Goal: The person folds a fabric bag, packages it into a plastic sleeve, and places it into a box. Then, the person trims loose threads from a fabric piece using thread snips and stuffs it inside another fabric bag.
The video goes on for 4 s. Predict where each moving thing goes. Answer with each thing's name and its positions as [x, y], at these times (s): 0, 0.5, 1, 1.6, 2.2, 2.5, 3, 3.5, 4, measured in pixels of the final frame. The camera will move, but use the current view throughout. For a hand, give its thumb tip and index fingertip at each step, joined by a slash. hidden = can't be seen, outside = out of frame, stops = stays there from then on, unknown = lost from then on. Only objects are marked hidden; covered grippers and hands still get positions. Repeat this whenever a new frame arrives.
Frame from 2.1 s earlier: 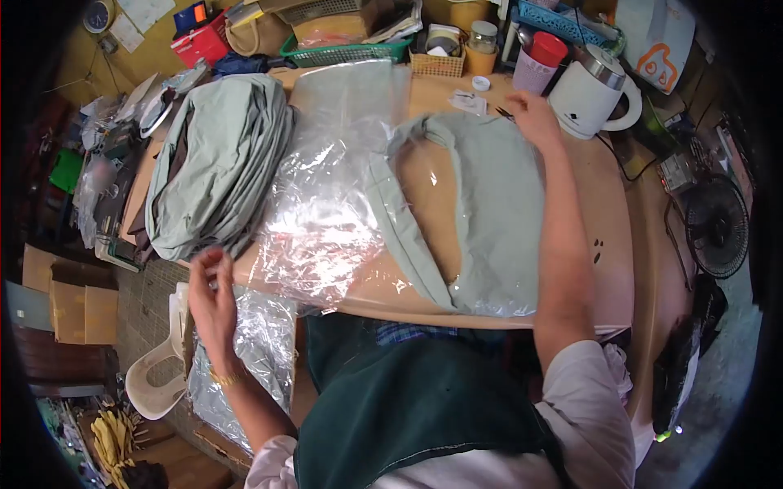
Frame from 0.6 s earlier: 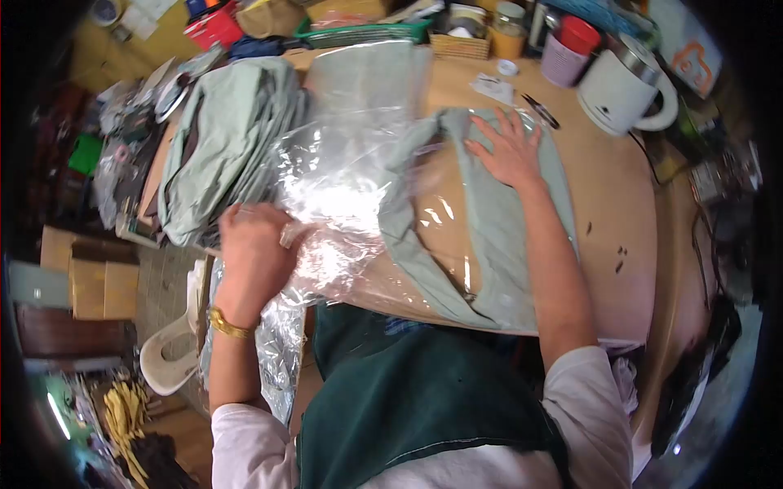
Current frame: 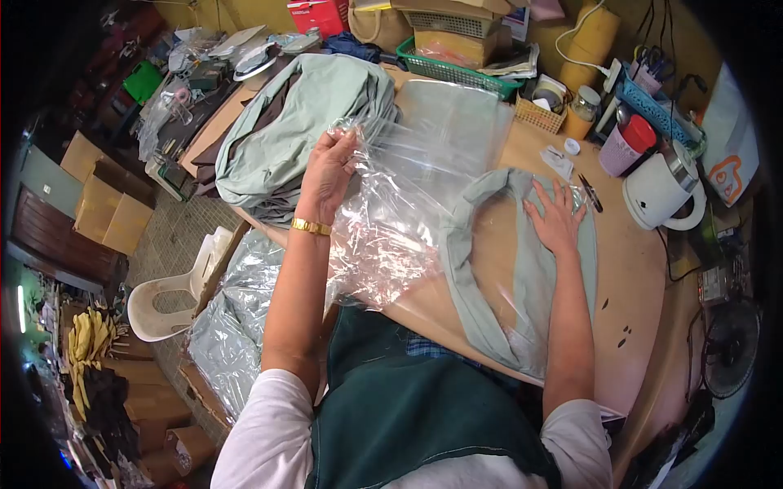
pale green fabric shoulder bag: [536, 271] [527, 279] [144, 400] [193, 375] [206, 349] [235, 337] [190, 320] stops
clear plastic sleeve: [450, 244] [439, 261] [192, 278] [207, 350] [214, 334] [243, 320] [211, 303] stops
left hand: [350, 134]/[349, 137] [336, 241]/[336, 246] [256, 247]/[270, 237] [207, 382]/[206, 374] [203, 360]/[183, 360] [230, 360]/[212, 356] [229, 190]/[225, 174] [248, 150]/[252, 158] [202, 216]/[171, 182]
right hand: [527, 205]/[538, 184] [534, 195]/[541, 173] [183, 197]/[188, 167] [281, 256]/[270, 238] [271, 334]/[251, 299] [294, 333]/[275, 304] [529, 185]/[534, 171] [560, 192]/[581, 181] [589, 201]/[595, 199]

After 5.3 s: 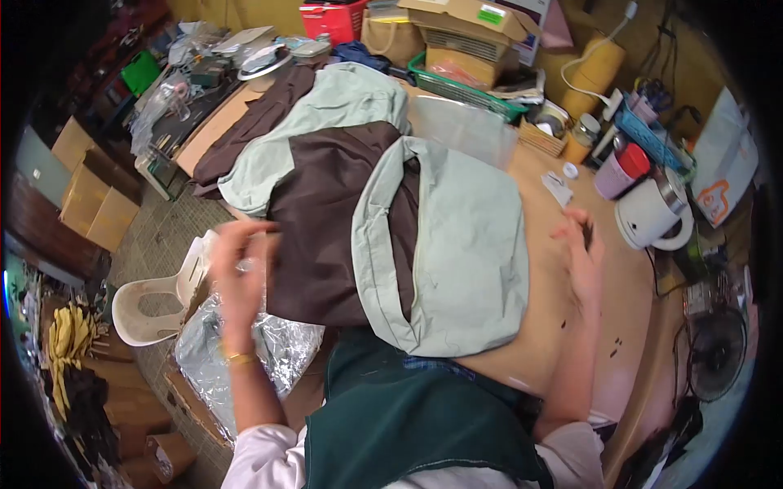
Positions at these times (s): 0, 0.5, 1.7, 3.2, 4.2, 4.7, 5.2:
pale green bag with brown lining: [410, 238] [416, 248] [467, 259] [506, 282] [501, 302] [496, 307] [494, 297]
black thread snips: [573, 222] [528, 233] [617, 250] hidden [540, 240] [530, 241] [537, 218]
left hand: [277, 252]/[274, 235] [205, 252]/[215, 267] [304, 296]/[302, 269] [497, 353]/[517, 319] [446, 271]/[439, 232] [485, 235]/[484, 232] [417, 211]/[404, 187]
right hand: [558, 225]/[555, 217] [515, 236]/[527, 233] [604, 251]/[606, 248] [440, 248]/[436, 251] [528, 238]/[532, 234] [525, 241]/[531, 238] [529, 219]/[532, 219]

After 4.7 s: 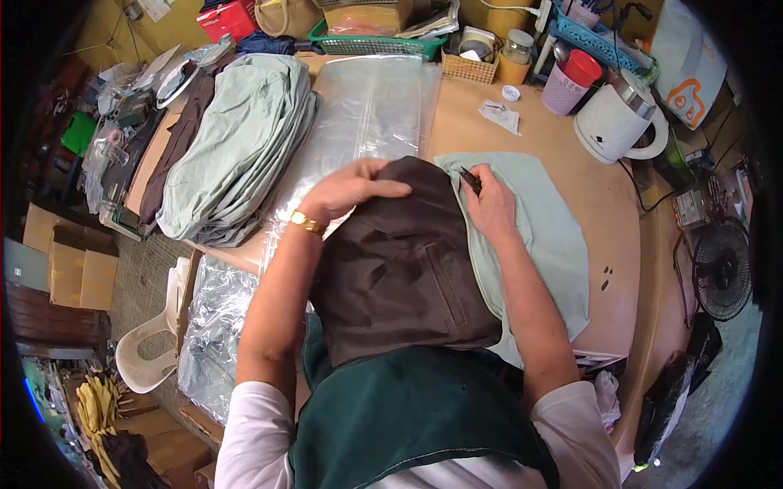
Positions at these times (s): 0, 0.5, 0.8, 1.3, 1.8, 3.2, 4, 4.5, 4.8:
pale green bag with brown lining: [450, 263] [446, 252] [447, 262] [411, 272] [414, 281] [409, 304] [418, 300] stops
black thread snips: [471, 181] [473, 153] [448, 156] [382, 166] [377, 184] [360, 202] [369, 211] [360, 221] [376, 231]
left hand: [403, 191]/[406, 187] [323, 187]/[310, 164] [363, 209]/[345, 193] [274, 201]/[269, 211] [243, 217]/[244, 196] [303, 198]/[333, 201] [316, 216]/[335, 223] [338, 228]/[322, 196] [343, 238]/[316, 196]
right hand: [466, 183]/[473, 177] [465, 157]/[469, 156] [359, 172]/[365, 168] [354, 186]/[366, 188] [352, 194]/[367, 193] [358, 224]/[360, 178] [361, 223]/[373, 217] [361, 234]/[370, 202] [370, 240]/[386, 219]

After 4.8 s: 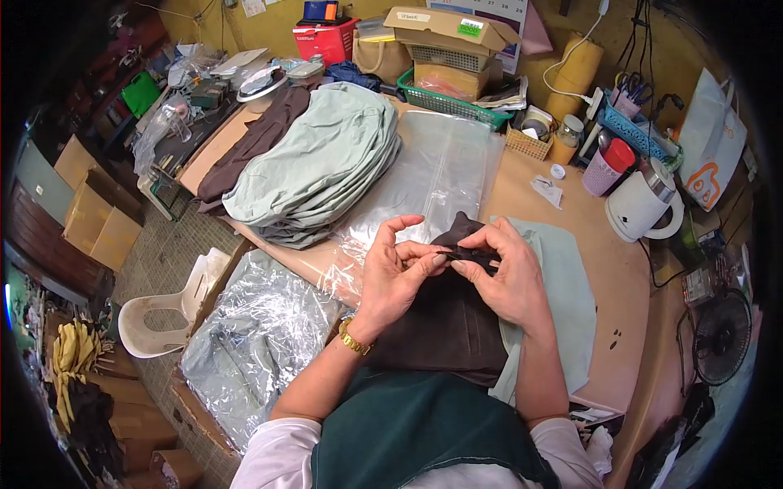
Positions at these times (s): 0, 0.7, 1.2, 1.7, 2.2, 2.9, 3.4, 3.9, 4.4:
pale green bag with brown lining: [475, 324] [480, 324] [479, 319] [482, 317] [479, 308] [469, 334] [514, 276] [529, 271] [527, 272]
black thread snips: [465, 254] [463, 255] [491, 248] [496, 238] [502, 236] [448, 250] [550, 224] [483, 203] [497, 197]
left hand: [437, 255]/[418, 219] [440, 252]/[426, 226] [445, 241]/[444, 242] [434, 253]/[437, 250] [406, 242]/[406, 253] [410, 247]/[412, 260] [405, 226]/[400, 212] [457, 278]/[439, 284] [436, 251]/[420, 233]
right hand: [460, 260]/[473, 247] [454, 259]/[467, 257] [458, 254]/[472, 260] [468, 242]/[473, 249] [475, 234]/[482, 235] [445, 260]/[466, 250] [541, 224]/[545, 222] [479, 207]/[488, 198] [493, 195]/[499, 193]

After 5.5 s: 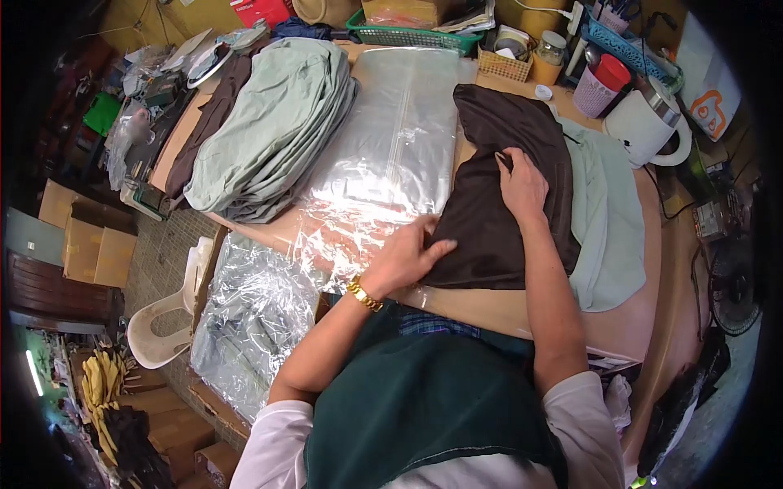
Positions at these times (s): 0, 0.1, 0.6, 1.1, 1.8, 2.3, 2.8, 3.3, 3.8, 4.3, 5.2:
pale green bag with brown lining: [538, 208] [541, 208] [523, 196] [522, 195] [537, 193] [538, 192] [532, 186] [531, 190] [519, 188] [510, 185] [528, 186]
black thread snips: [504, 160] [505, 159] [437, 231] [431, 235] [485, 179] [503, 174] [454, 206] [437, 217] [422, 226] [420, 227] [459, 200]
left hand: [442, 238]/[426, 222] [439, 246]/[426, 248] [400, 234]/[404, 244] [402, 236]/[407, 247] [382, 203]/[379, 195] [411, 245]/[409, 255] [397, 229]/[404, 240] [386, 230]/[395, 242] [384, 235]/[391, 244] [380, 234]/[387, 246] [380, 262]/[378, 259]
right hand: [500, 160]/[509, 152] [499, 161]/[510, 153] [437, 242]/[437, 223] [435, 243]/[440, 226] [469, 175]/[483, 176] [490, 164]/[501, 171] [453, 215]/[458, 194] [421, 239]/[420, 216] [430, 235]/[422, 204] [423, 240]/[421, 216] [447, 201]/[455, 196]

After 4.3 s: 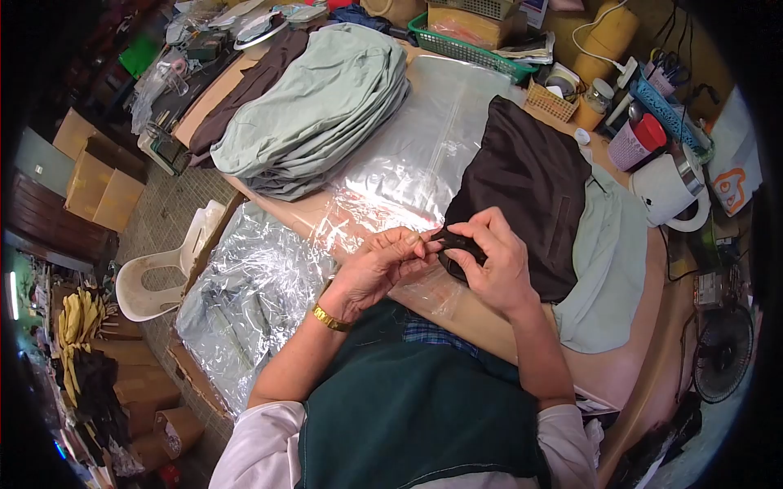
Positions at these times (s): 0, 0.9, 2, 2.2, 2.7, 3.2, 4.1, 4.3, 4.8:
pale green bag with brown lining: [548, 220] [556, 224] [563, 222] stops
black thread snips: [455, 241] [489, 222] [466, 233] [461, 236] [484, 234] [494, 230] [465, 239] [465, 245] [461, 246]
left hand: [415, 239]/[419, 251] [403, 265]/[400, 262] [423, 232]/[425, 237] [428, 236]/[432, 241] [433, 243]/[438, 248] [446, 233]/[448, 230] [438, 233]/[440, 237] [444, 241]/[445, 248] [436, 240]/[440, 247]
right hand: [455, 253]/[460, 230] [478, 220]/[486, 217] [487, 218]/[498, 206] [465, 245]/[471, 229] [464, 232]/[478, 233] [465, 225]/[482, 241] [473, 248]/[484, 255] [474, 250]/[485, 258] [468, 257]/[484, 260]

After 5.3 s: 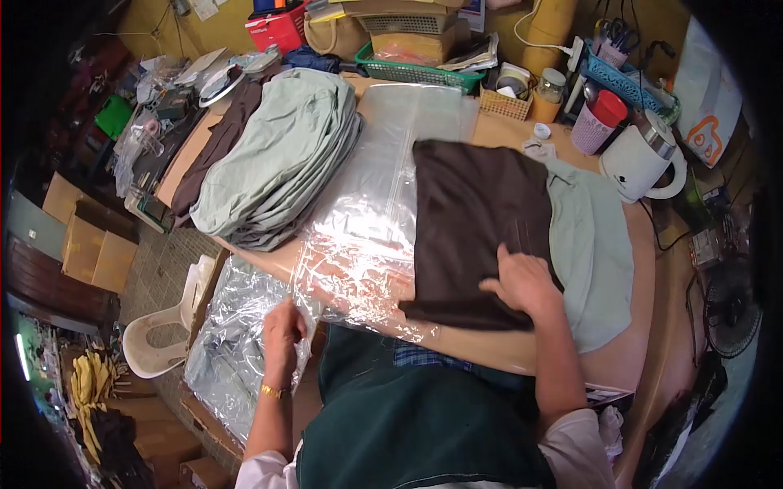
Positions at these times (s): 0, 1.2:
left hand: [294, 299]/[301, 316] [323, 320]/[307, 291]
right hand: [490, 278]/[506, 248] [545, 104]/[551, 108]

